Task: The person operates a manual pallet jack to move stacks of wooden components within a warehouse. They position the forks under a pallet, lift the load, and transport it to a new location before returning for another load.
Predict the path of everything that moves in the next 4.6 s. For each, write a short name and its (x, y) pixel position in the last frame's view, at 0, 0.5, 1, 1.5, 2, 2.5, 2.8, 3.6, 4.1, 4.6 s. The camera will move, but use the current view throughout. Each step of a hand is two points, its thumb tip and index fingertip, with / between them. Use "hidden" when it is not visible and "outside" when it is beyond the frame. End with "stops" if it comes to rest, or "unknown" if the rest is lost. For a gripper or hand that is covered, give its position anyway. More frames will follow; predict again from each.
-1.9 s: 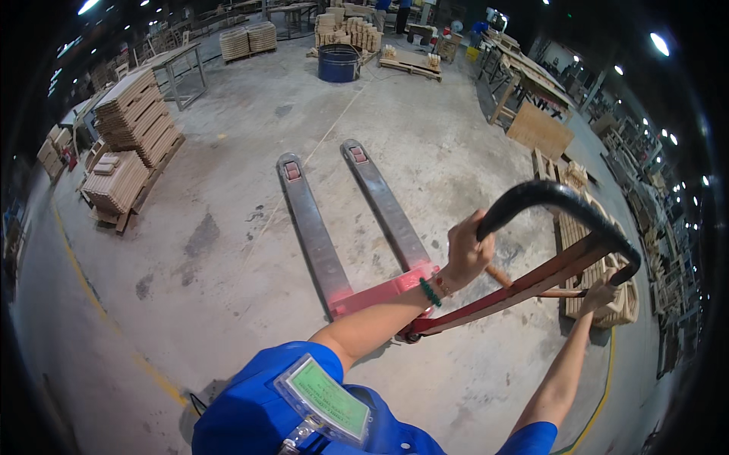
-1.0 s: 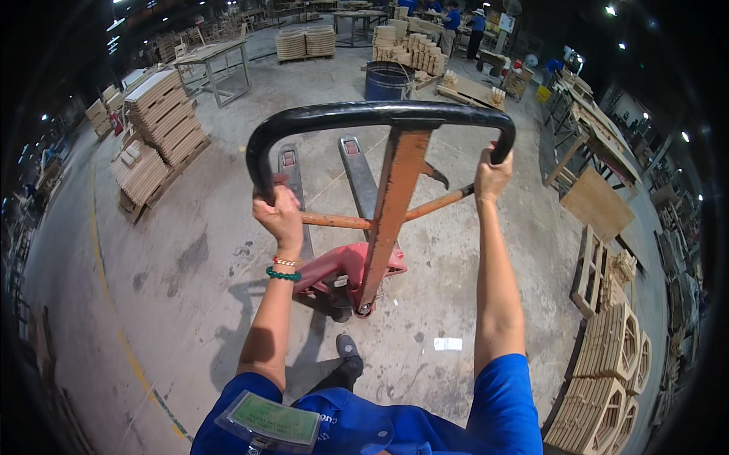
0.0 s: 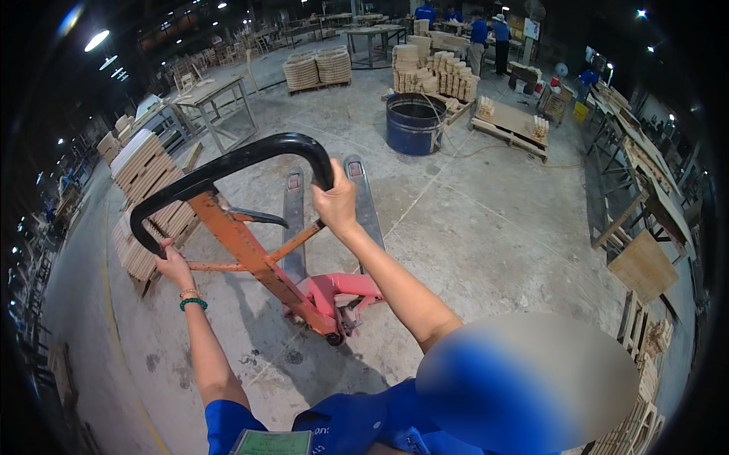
red manual pallet jack: (327, 289) (310, 206) (305, 158) (321, 132) (319, 120) (301, 138) (316, 117) (330, 115) (332, 110) (324, 94)
long yellowish air hose: (439, 114) (439, 114) (439, 114) (439, 114) (439, 114) (439, 114) (439, 114) (439, 114) (392, 106) (354, 75)
left hand: (167, 246)/(169, 240) (180, 182)/(182, 178) (197, 145)/(199, 142) (198, 141)/(198, 140) (209, 118)/(204, 123) (221, 98)/(222, 98) (222, 78)/(213, 79) (261, 40)/(263, 45) (264, 39)/(267, 44) (251, 54)/(250, 59)
right hand: (314, 182)/(320, 163) (294, 127)/(297, 115) (302, 98)/(305, 90) (291, 103)/(290, 93) (287, 92)/(288, 81) (300, 90)/(301, 86) (382, 152)/(385, 152) (422, 112)/(436, 108) (390, 99)/(390, 102) (356, 61)/(353, 63)

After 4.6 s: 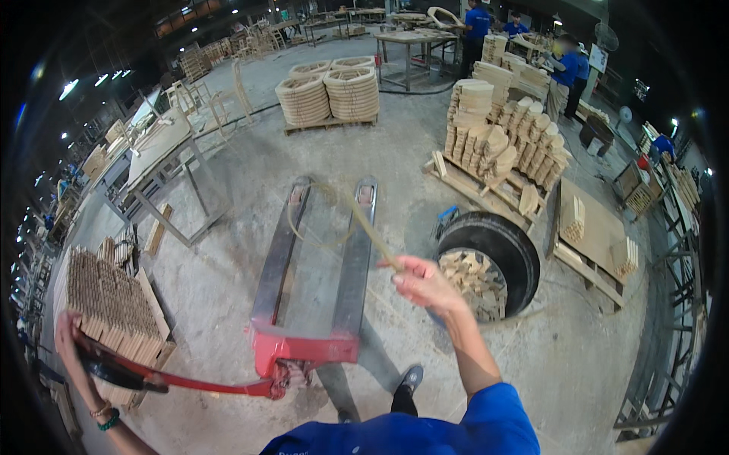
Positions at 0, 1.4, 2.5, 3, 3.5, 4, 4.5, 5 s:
red manual pallet jack: (290, 347) outside (136, 453) (147, 426) (146, 399) (155, 324) (159, 297) (202, 236)
long yellowish air hose: (382, 245) outside (156, 421) (106, 275) (119, 242) (158, 166) (173, 141) (226, 93)
left hand: (60, 315)/(69, 312) (56, 381)/(49, 373) (85, 389)/(76, 387) (63, 307)/(60, 295) (69, 268)/(68, 263) (112, 175)/(114, 171) (126, 149)/(131, 148) (182, 100)/(183, 104)

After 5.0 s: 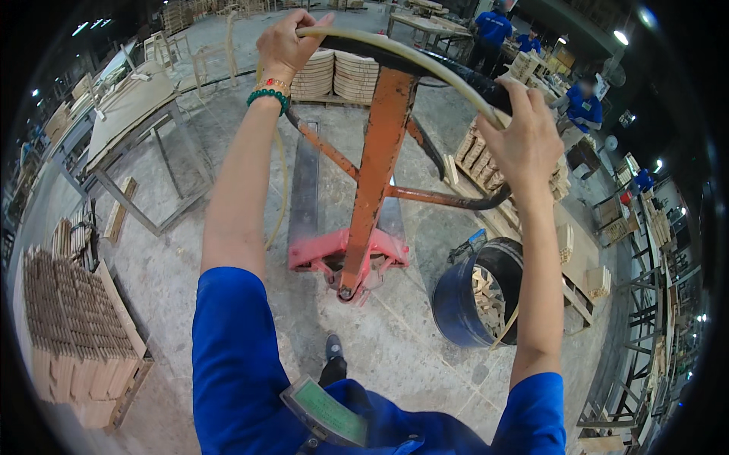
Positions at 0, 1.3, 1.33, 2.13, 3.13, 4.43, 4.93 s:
red manual pallet jack: (355, 248) (403, 78) (400, 76) (367, 64) (373, 52) (348, 63) (343, 60)
long yellowish air hose: (399, 49) (410, 17) (407, 15) (380, 37) (348, 123) stops
left hand: (336, 24)/(316, 31) (386, 18)/(383, 10) (384, 17)/(380, 9) (356, 24)/(360, 4) (347, 87)/(335, 78) (312, 124)/(307, 122) (310, 121)/(307, 118)
right hand: (486, 121)/(503, 88) (433, 32)/(440, 17) (430, 30)/(437, 16) (393, 17)/(397, 10) (416, 87)/(419, 80) (368, 128)/(373, 126) (364, 122)/(369, 121)

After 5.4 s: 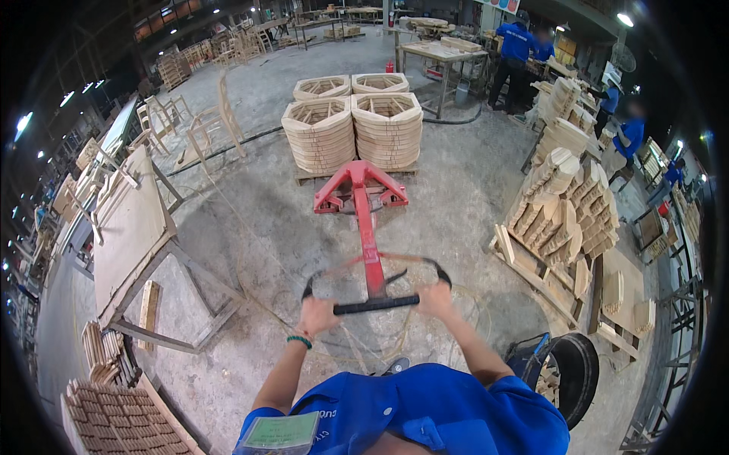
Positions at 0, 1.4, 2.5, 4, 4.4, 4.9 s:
left hand: (339, 314)/(334, 309) (346, 327)/(341, 322) (325, 201)/(315, 191) (332, 289)/(324, 279) (340, 300)/(330, 290) (330, 231)/(325, 217)
right hand: (416, 301)/(421, 297) (418, 320)/(416, 312) (409, 184)/(410, 166) (410, 271)/(412, 262) (416, 285)/(417, 268) (412, 213)/(411, 197)

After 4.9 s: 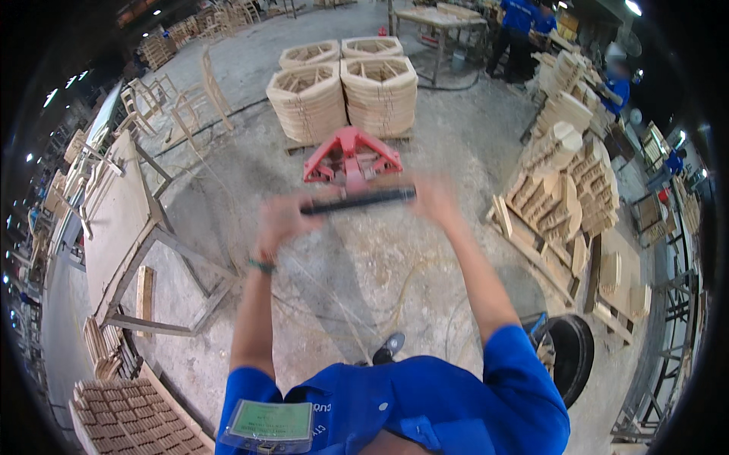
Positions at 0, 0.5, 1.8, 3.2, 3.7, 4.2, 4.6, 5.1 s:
red manual pallet jack: (351, 150) (353, 153) (355, 159) (330, 178) (336, 169) (332, 176) (349, 169) (345, 149)
long yellowish air hose: (401, 290) (401, 290) (401, 290) (401, 290) (392, 336) (339, 323) (365, 263) (369, 248)
left hand: (318, 218)/(313, 202) (345, 325)/(338, 318) (352, 305)/(342, 303) (354, 303)/(347, 296) (351, 300)/(344, 294) (352, 285)/(343, 274) (350, 261)/(341, 238) (327, 238)/(326, 229)
right hand: (406, 195)/(406, 178) (409, 313)/(410, 305) (423, 286)/(423, 283) (392, 308)/(387, 290) (413, 335)/(419, 323) (368, 298)/(363, 288) (400, 228)/(402, 211) (388, 238)/(404, 217)

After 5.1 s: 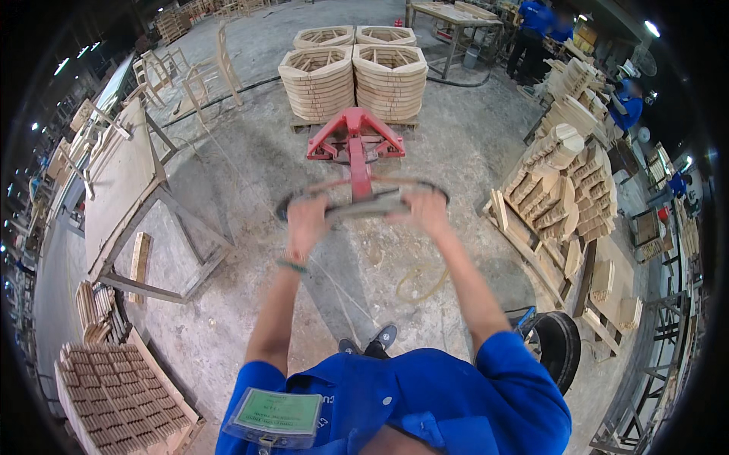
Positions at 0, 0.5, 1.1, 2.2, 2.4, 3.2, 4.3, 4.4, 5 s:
red manual pallet jack: (355, 132) (367, 146) (360, 158) (365, 236) (369, 257) (323, 421) outside outside outside
long yellowish air hose: (367, 208) (368, 238) (371, 205) (361, 294) (361, 312) (364, 427) outside outside outside
pallet of stacked wooden seat frames: (353, 74) (353, 74) (353, 74) (360, 142) (362, 152) (309, 317) outside outside outside
left hand: (329, 215)/(330, 207) (328, 245)/(333, 229) (331, 219)/(331, 207) (316, 326)/(319, 322) (316, 350)/(320, 346) outside outside outside outside
right hand: (388, 221)/(406, 203) (408, 243)/(407, 225) (411, 216)/(403, 202) (407, 327)/(401, 316) (410, 351)/(404, 340) outside outside outside outside

